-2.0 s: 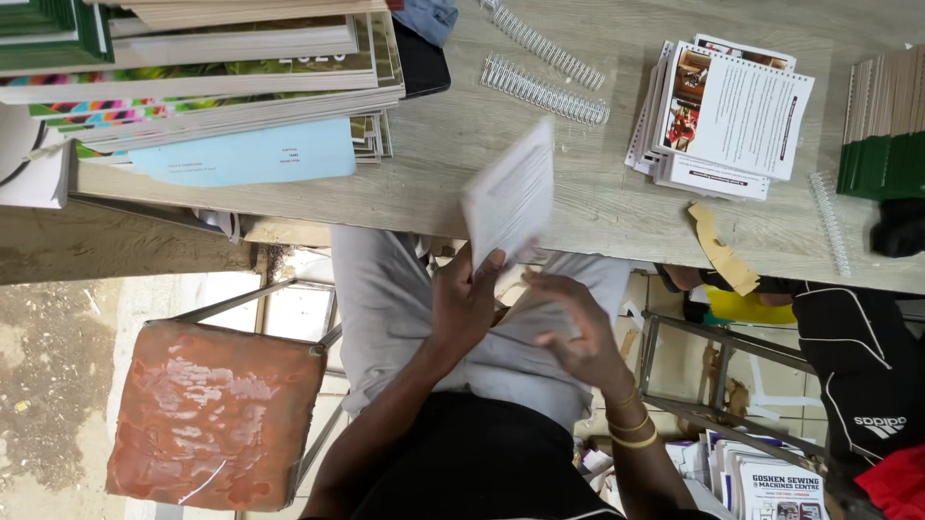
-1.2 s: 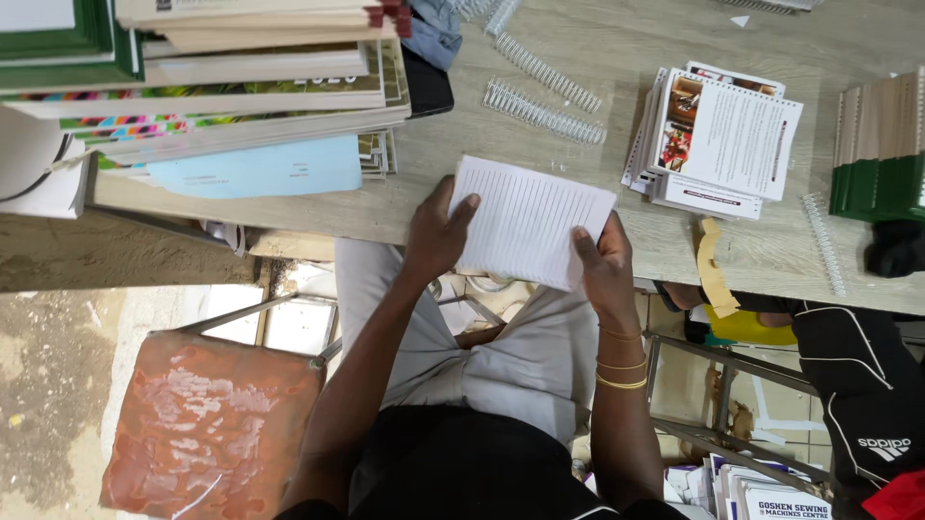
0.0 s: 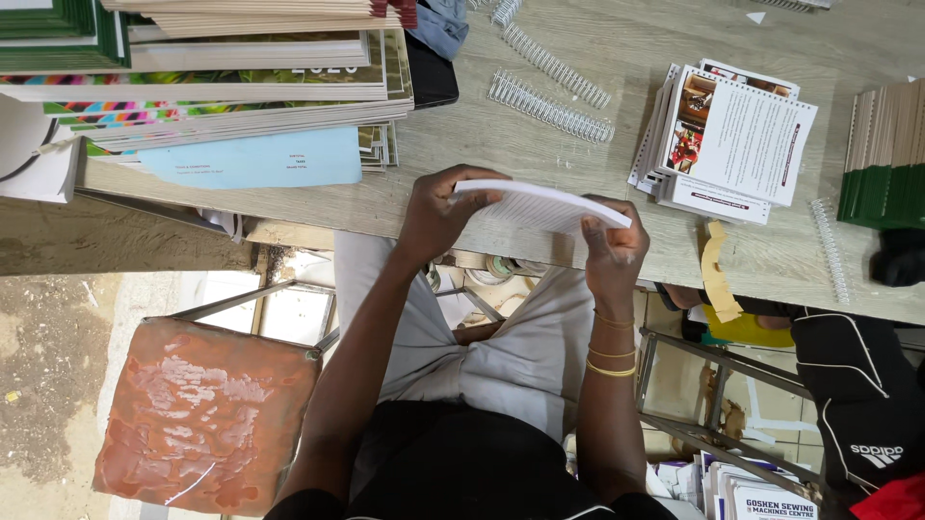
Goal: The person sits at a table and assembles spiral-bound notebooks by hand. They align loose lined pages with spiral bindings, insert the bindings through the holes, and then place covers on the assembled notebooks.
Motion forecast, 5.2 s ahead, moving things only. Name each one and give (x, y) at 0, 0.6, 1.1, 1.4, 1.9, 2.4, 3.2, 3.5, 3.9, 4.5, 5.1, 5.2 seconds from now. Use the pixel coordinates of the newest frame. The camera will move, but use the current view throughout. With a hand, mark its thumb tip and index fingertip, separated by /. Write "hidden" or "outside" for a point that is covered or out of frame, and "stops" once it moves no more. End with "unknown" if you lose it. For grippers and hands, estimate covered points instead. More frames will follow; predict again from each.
stack of lined punched pages: (542, 204) (541, 198) (536, 201) (551, 177) (556, 184) (547, 199) (540, 193) (538, 187) (557, 162) (551, 165) (548, 187) (542, 190)
left hand: (500, 196)/(503, 179) (496, 185)/(496, 172) (476, 196)/(474, 192) (488, 164)/(490, 166) (490, 178)/(485, 176) (486, 187)/(483, 166) (484, 178)/(488, 168) (478, 183)/(477, 177) (491, 156)/(492, 150) (490, 159)/(489, 157) (488, 175)/(490, 164) (487, 176)/(489, 166)
right hand: (586, 222)/(592, 208) (591, 226)/(597, 217) (572, 226)/(572, 220) (611, 197)/(609, 175) (608, 202)/(617, 174) (597, 217)/(608, 195) (581, 208)/(585, 204) (567, 213)/(567, 210) (618, 189)/(616, 167) (602, 189)/(592, 186) (571, 212)/(647, 166) (540, 225)/(599, 177)

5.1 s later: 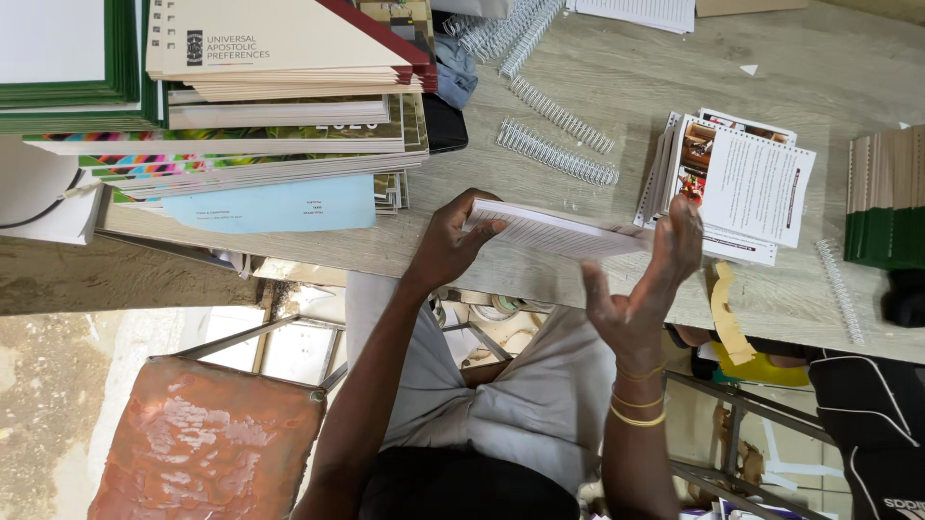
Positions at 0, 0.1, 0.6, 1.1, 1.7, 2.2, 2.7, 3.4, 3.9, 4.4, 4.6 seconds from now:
stack of lined punched pages: (556, 233) (550, 235) (554, 234) (553, 230) (556, 237) (559, 236) (573, 221) (549, 244) (511, 274) (519, 271) (519, 273)
white spiral binding coil: (559, 117) (559, 117) (559, 117) (559, 117) (559, 117) (559, 117) (559, 117) (559, 117) (559, 117) (624, 141) (587, 259)
left hand: (497, 221)/(499, 210) (496, 222)/(498, 212) (497, 217)/(497, 202) (502, 208)/(502, 194) (511, 220)/(512, 205) (511, 223)/(509, 211) (518, 218)/(518, 212) (476, 286)/(483, 289) (463, 312)/(464, 323) (469, 311)/(463, 323) (470, 313)/(477, 311)
right hand: (581, 260)/(655, 216) (550, 271)/(609, 227) (589, 266)/(645, 199) (616, 241)/(629, 232) (607, 255)/(612, 246) (603, 251)/(607, 244) (615, 243)/(625, 220) (597, 244)/(591, 239) (587, 126)/(587, 122) (597, 153)/(609, 182) (547, 272)/(543, 290)

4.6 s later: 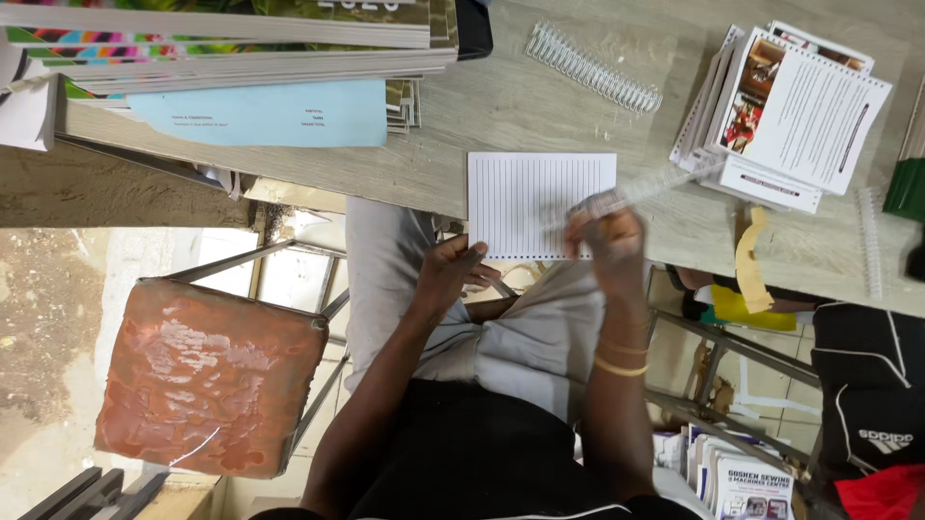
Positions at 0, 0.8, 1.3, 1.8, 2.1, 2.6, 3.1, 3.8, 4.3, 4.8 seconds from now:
white spiral binding coil: (630, 194) (529, 267) (550, 275) (553, 264) (551, 265) (551, 262) (551, 262) (548, 263) (546, 260) (541, 260)
right hand: (578, 207)/(572, 226) (503, 267)/(509, 295) (509, 271)/(510, 289) (506, 262)/(510, 287) (503, 257)/(512, 284) (510, 256)/(511, 274) (509, 249)/(511, 269) (525, 253)/(518, 269) (531, 247)/(531, 276) (545, 250)/(542, 271)

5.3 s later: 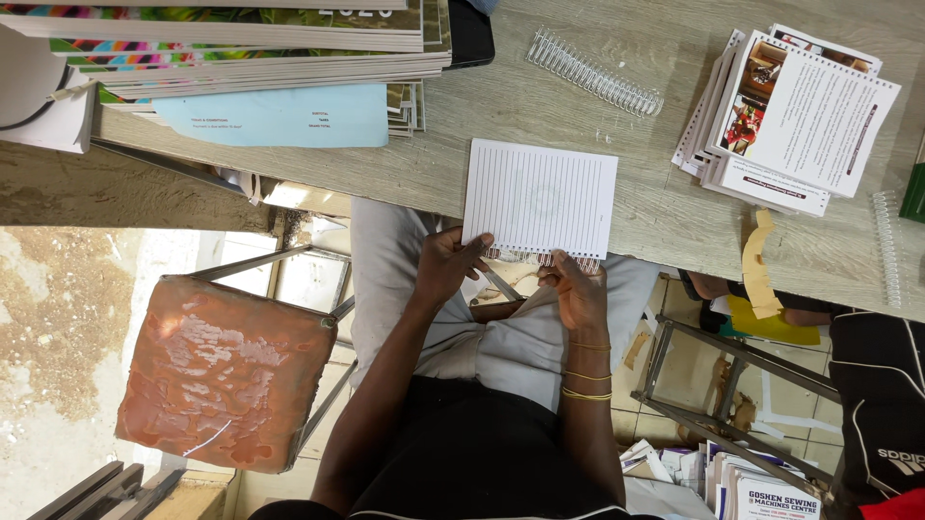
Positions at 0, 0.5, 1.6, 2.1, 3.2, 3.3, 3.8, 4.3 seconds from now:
white spiral binding coil: (541, 260) (540, 256) (539, 258) (531, 256) (527, 254) stops
left hand: (488, 235)/(488, 239) (490, 235)/(488, 237) (560, 255)/(551, 271) (561, 254)/(555, 264) (559, 267)/(554, 273) (562, 259)/(554, 280) (565, 264)/(552, 287) (550, 270)/(547, 266)
right hand: (557, 257)/(555, 262) (556, 252)/(558, 272) (565, 258)/(565, 261) (575, 253)/(574, 259) (589, 260)/(577, 270) (584, 261)/(572, 270) (598, 250)/(577, 278) (583, 255)/(575, 260)

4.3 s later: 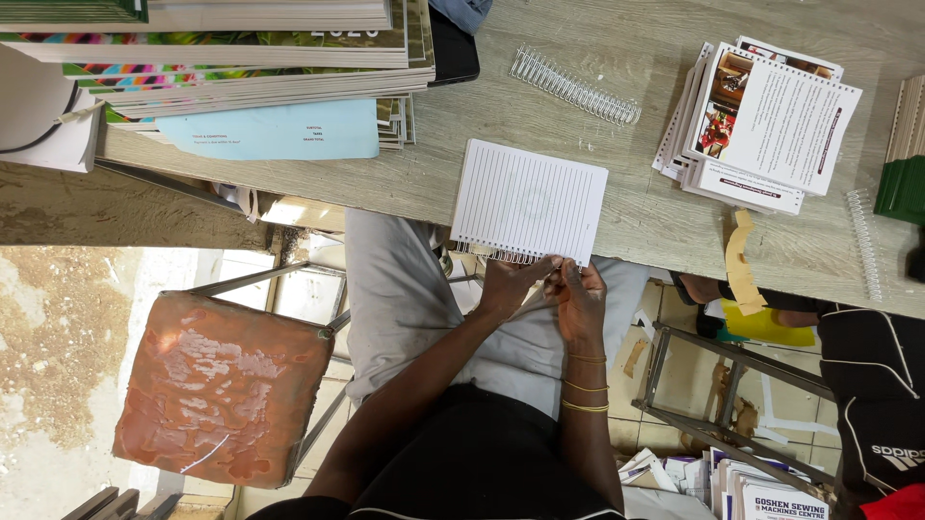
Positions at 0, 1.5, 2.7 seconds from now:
white spiral binding coil: (513, 256) (550, 265) (537, 261)
left hand: (539, 275)/(535, 271) (498, 258)/(494, 252) (490, 248)/(482, 251)
right hand: (569, 258)/(562, 263) (520, 256)/(524, 288) (524, 254)/(520, 272)

